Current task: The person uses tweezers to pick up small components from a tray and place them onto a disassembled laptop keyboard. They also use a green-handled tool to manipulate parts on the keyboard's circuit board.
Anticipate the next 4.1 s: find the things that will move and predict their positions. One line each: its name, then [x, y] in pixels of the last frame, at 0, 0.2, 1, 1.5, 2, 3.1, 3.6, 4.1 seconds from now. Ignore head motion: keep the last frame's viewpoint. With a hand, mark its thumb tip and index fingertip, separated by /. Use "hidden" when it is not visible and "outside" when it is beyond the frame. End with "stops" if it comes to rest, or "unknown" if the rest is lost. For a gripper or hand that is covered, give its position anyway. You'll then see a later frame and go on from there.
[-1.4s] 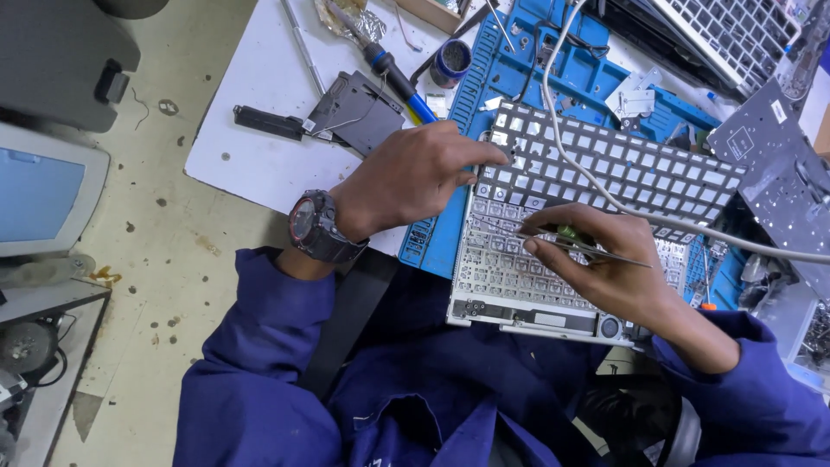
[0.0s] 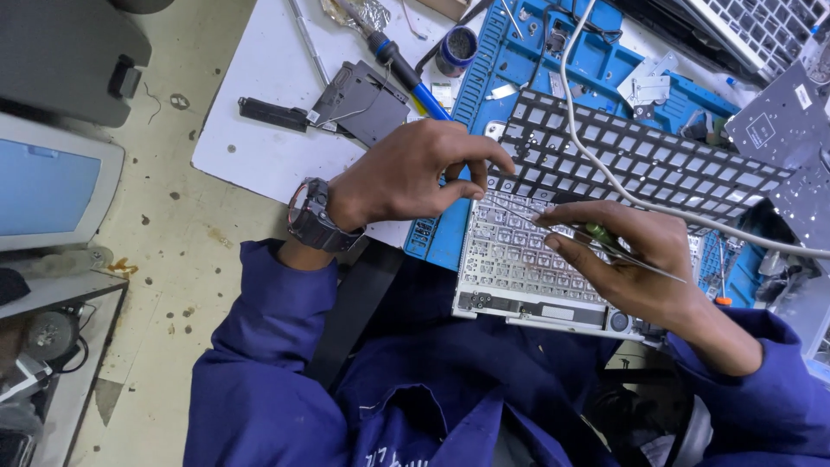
metal tweezers: [607, 250] [620, 254] [626, 263] [611, 267] [573, 185] [700, 418] [723, 462] [670, 434]
green-handled screwdriver: [595, 232] [609, 237] [624, 250] [595, 249] [567, 259] [692, 374] [679, 270] [673, 282]
left hand: [477, 191]/[512, 173] [472, 170]/[512, 161] [421, 169]/[481, 169] [535, 224]/[541, 223] [483, 167]/[521, 160] [654, 336]/[645, 337] [658, 422]/[662, 417] [619, 409]/[611, 400]
right hand: [548, 249]/[547, 217] [560, 248]/[562, 222] [576, 257]/[576, 233] [547, 270]/[575, 237] [540, 269]/[538, 250] [691, 375]/[662, 362] [673, 274]/[663, 263] [673, 286]/[652, 294]

